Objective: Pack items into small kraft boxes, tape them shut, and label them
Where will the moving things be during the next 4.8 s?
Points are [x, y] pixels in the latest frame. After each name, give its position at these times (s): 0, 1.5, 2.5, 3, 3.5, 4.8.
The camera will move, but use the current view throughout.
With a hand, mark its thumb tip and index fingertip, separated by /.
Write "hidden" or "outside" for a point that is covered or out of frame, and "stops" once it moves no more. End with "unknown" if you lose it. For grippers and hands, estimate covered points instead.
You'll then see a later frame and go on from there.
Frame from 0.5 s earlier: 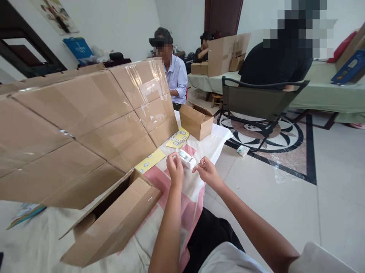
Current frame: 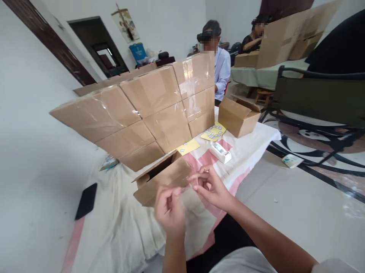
strip of clear tape: [185, 184] [157, 173] [157, 184] [157, 182] [154, 185] [147, 179]
blue-bordered white label: hidden hidden hidden hidden [209, 132] [183, 163]
left hand: [176, 189]/[179, 192] [157, 173]/[152, 167] [155, 173]/[148, 170] [150, 170]/[145, 170] [151, 172]/[145, 173] [149, 164]/[147, 167]
right hand: [194, 184]/[201, 176] [164, 173]/[160, 167] [199, 148]/[197, 150] [209, 136]/[214, 137] [209, 132]/[211, 133] [183, 163]/[186, 161]

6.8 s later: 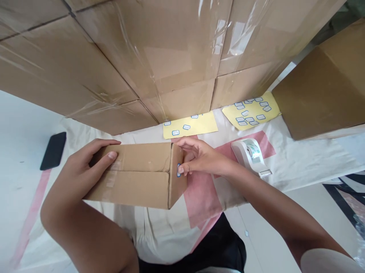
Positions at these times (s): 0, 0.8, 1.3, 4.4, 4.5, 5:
small kraft box: [137, 174] [134, 182] [136, 182] [119, 179] stops
strip of clear tape: [110, 178] [107, 179] [106, 180] [89, 183] stops
blue-bordered white label: [179, 170] [175, 178] hidden [166, 182] stops
left hand: [115, 151]/[118, 147] [110, 154]/[114, 150] [110, 154]/[114, 149] [166, 194]/[155, 210] [165, 189]/[154, 212] [163, 189]/[159, 207]
right hand: [177, 174]/[174, 154] [178, 174]/[171, 155] [175, 180]/[167, 153] [168, 181]/[159, 158] [167, 180]/[157, 160] [167, 178]/[159, 162]

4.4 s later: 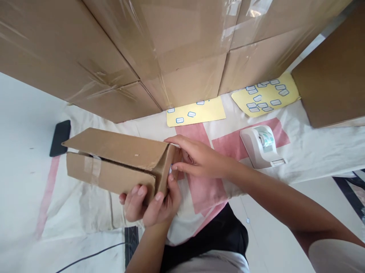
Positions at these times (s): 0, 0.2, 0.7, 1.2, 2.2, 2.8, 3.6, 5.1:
small kraft box: [123, 165] [122, 166] [120, 165] [120, 167] [120, 164] [117, 163] [105, 171] [118, 164]
strip of clear tape: [93, 168] [92, 168] [93, 168] [90, 170] [91, 170] [92, 166] hidden [101, 153]
left hand: [171, 182]/[160, 196] [169, 176]/[159, 197] [168, 177]/[164, 193] [170, 174]/[160, 191] unknown
right hand: [172, 168]/[163, 144] [172, 167]/[161, 146] [171, 165]/[163, 148] [170, 168]/[163, 148] [170, 165]/[162, 146] [181, 151]/[163, 133] [146, 174]/[131, 156] [149, 164]/[133, 148]

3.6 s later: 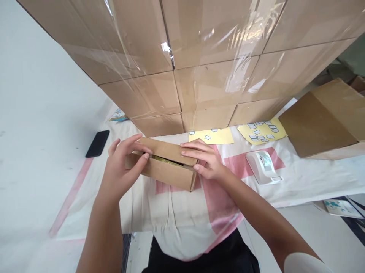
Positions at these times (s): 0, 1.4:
left hand: [145, 154]/[142, 136] [157, 171]/[158, 157]

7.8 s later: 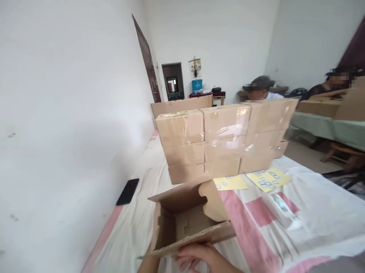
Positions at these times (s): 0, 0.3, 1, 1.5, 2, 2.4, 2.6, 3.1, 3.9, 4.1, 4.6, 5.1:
small kraft box: [191, 216] [200, 218] [221, 221] [229, 228] [219, 219] [213, 225] [213, 224] [213, 224] [210, 217] [211, 217] [212, 219] [216, 223]
cartoon-print pencil pouch: hidden hidden [155, 196] [193, 205] [212, 201] [221, 200] [225, 206] [224, 215] [220, 213] [220, 214] [221, 214] [226, 220]

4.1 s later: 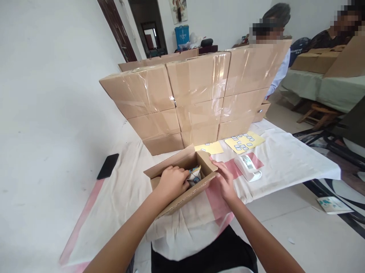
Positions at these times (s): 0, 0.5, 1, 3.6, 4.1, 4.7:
small kraft box: [182, 180] [183, 181] [186, 185] [184, 169] [183, 172] [182, 174]
right hand: [216, 172]/[211, 163] [217, 172]/[213, 163] [225, 178]/[221, 169] [211, 165]/[205, 157] [260, 197]/[257, 197] [254, 199]/[255, 190]

